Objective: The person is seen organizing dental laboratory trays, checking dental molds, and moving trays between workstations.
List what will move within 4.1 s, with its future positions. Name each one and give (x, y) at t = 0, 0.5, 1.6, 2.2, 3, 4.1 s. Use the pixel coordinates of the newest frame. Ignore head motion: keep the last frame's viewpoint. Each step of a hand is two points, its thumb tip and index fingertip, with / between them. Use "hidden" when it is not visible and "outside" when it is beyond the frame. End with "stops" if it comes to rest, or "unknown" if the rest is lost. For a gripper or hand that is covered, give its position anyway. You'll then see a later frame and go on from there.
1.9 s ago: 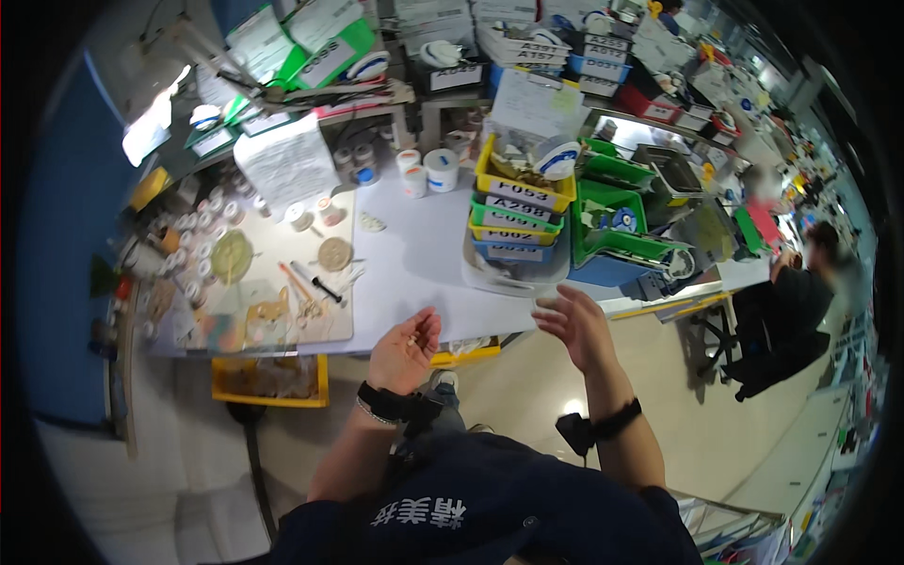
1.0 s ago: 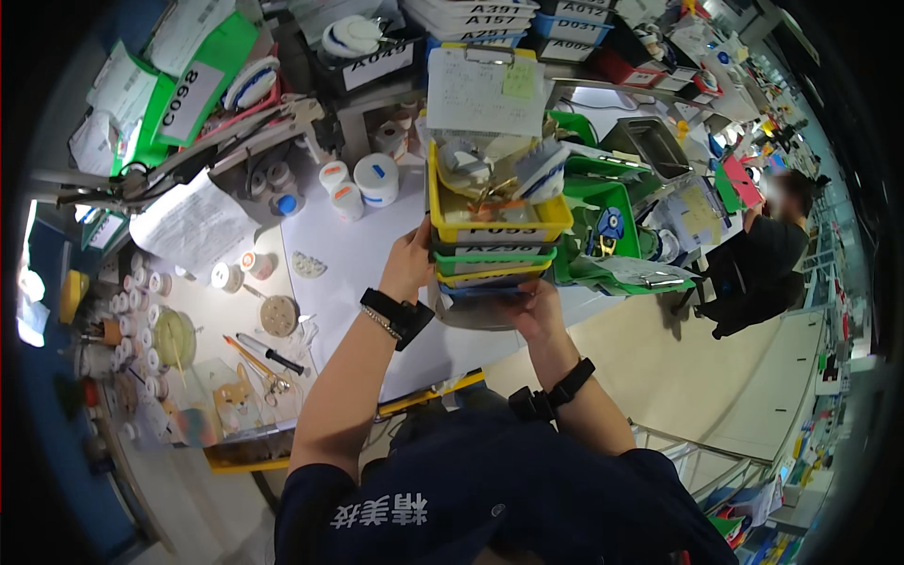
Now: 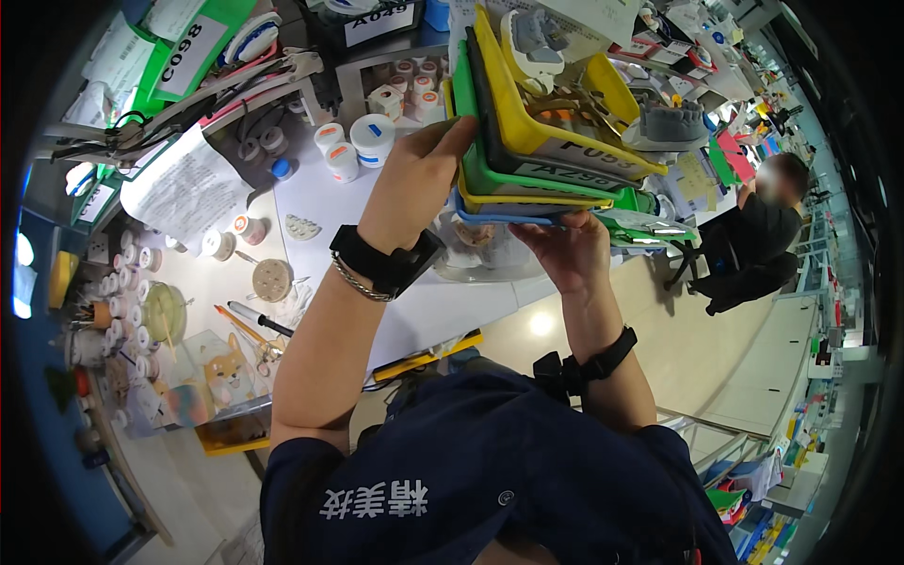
stack of colored trays with yellow top tray: (548, 134) (543, 123) (394, 170) (348, 226) (358, 213) (358, 213)
left hand: (465, 136)/(477, 123) (346, 161)/(384, 158) (328, 274)/(322, 247) (304, 290)/(312, 296) (305, 324)/(351, 325) (415, 281)/(490, 277)
right hand: (567, 217)/(550, 191) (565, 212)/(545, 182) (464, 259)/(442, 239) (396, 302)/(405, 275) (393, 324)/(402, 306) (490, 317)/(488, 304)

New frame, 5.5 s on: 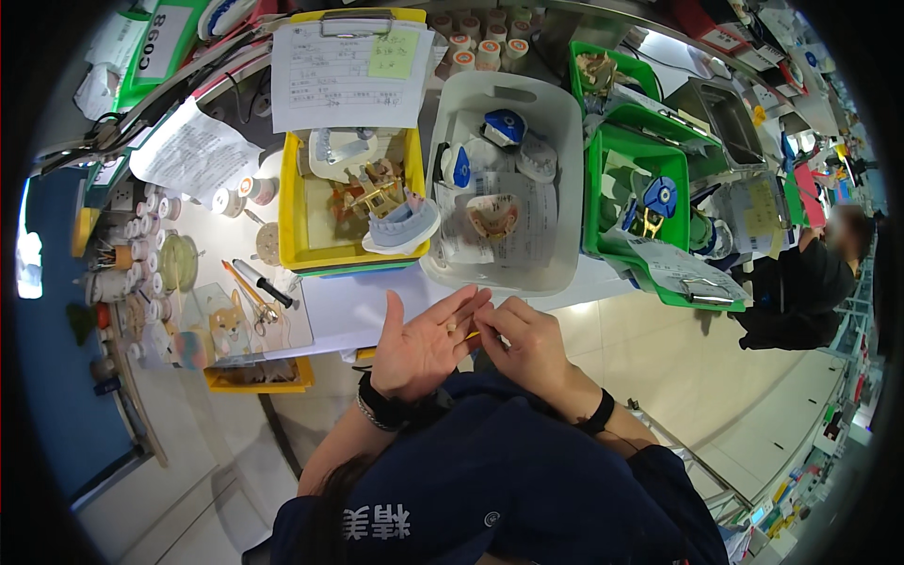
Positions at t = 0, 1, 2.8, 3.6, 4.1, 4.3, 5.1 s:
metal trolley cart: (749, 537) (749, 537) (749, 537) (614, 551) (606, 506) stops
left hand: (386, 287)/(478, 289) (373, 288)/(443, 288) (555, 522)/(563, 520) (662, 433)/(651, 470) (720, 403)/(714, 418) (723, 420)/(717, 428) (713, 448)/(708, 448)
right hand: (486, 328)/(485, 320) (513, 229)/(508, 228) (616, 550)/(636, 551) (582, 563)/(587, 560) (624, 530)/(627, 528) (653, 495)/(654, 491) (707, 439)/(705, 436)

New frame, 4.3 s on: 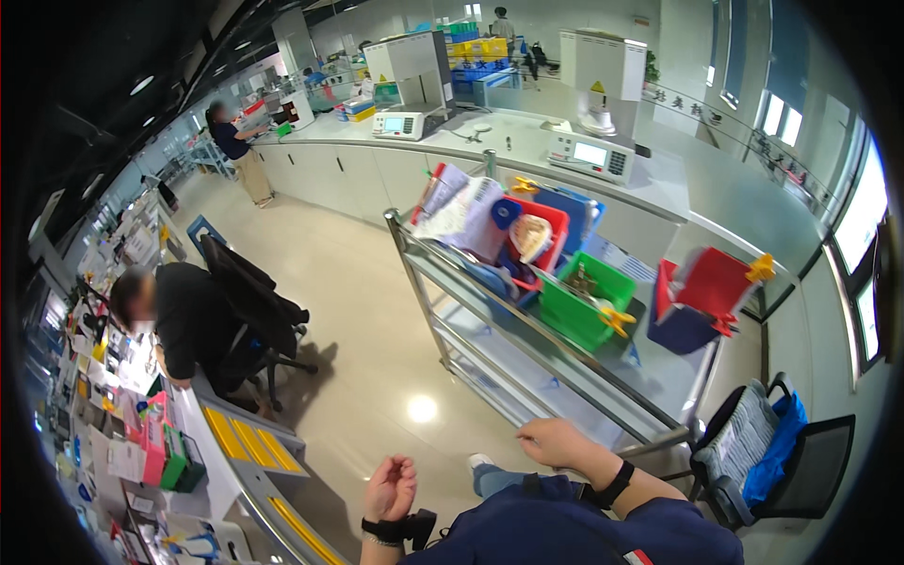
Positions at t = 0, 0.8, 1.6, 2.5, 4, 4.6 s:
left hand: (385, 457)/(399, 459) (411, 356)/(417, 365) (333, 328)/(337, 329) (334, 237)/(338, 241) (402, 228)/(401, 234) (418, 193)/(421, 196)
right hand: (524, 439)/(519, 434) (414, 396)/(414, 397) (347, 331)/(354, 330) (343, 236)/(346, 237) (408, 231)/(409, 234) (438, 199)/(431, 192)

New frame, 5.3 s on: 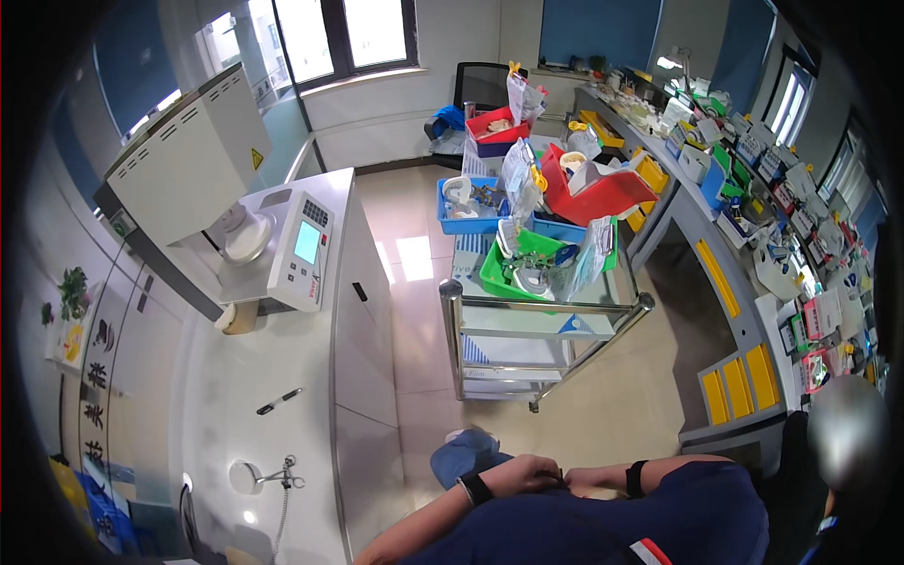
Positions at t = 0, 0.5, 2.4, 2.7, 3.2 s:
metal trolley cart: (534, 290) (534, 290) (534, 290) (534, 249) (537, 249)
left hand: (553, 482)/(554, 480) (564, 482)/(557, 490) (455, 219)/(455, 222) (469, 230)/(475, 228) (467, 233)/(490, 223)
right hand: (562, 492)/(565, 496) (563, 482)/(565, 486) (523, 381)/(521, 380) (579, 313)/(594, 313) (571, 329)/(573, 333)

